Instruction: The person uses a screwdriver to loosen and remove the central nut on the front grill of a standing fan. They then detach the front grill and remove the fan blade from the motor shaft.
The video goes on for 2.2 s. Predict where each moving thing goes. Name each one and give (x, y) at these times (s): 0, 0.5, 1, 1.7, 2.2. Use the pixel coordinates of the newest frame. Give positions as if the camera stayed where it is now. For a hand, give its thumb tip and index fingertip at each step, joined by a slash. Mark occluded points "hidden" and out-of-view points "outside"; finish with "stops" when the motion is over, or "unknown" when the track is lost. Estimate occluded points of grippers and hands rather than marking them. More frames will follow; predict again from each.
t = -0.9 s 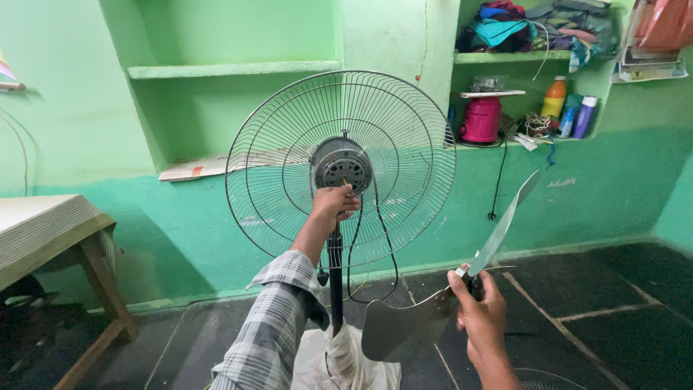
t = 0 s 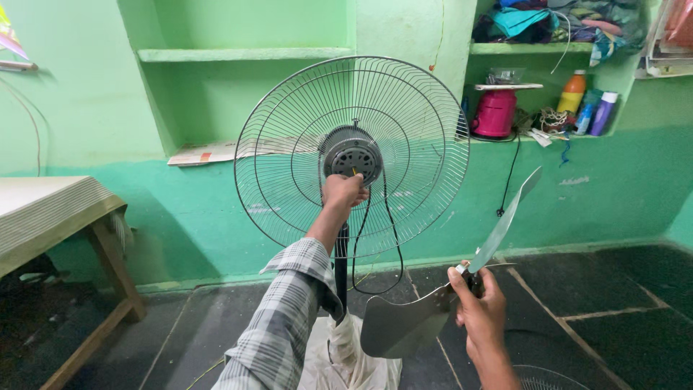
left hand: (360, 176)/(362, 186) (357, 175)/(364, 187) (357, 175)/(364, 186) (355, 180)/(362, 185) (353, 237)/(388, 243)

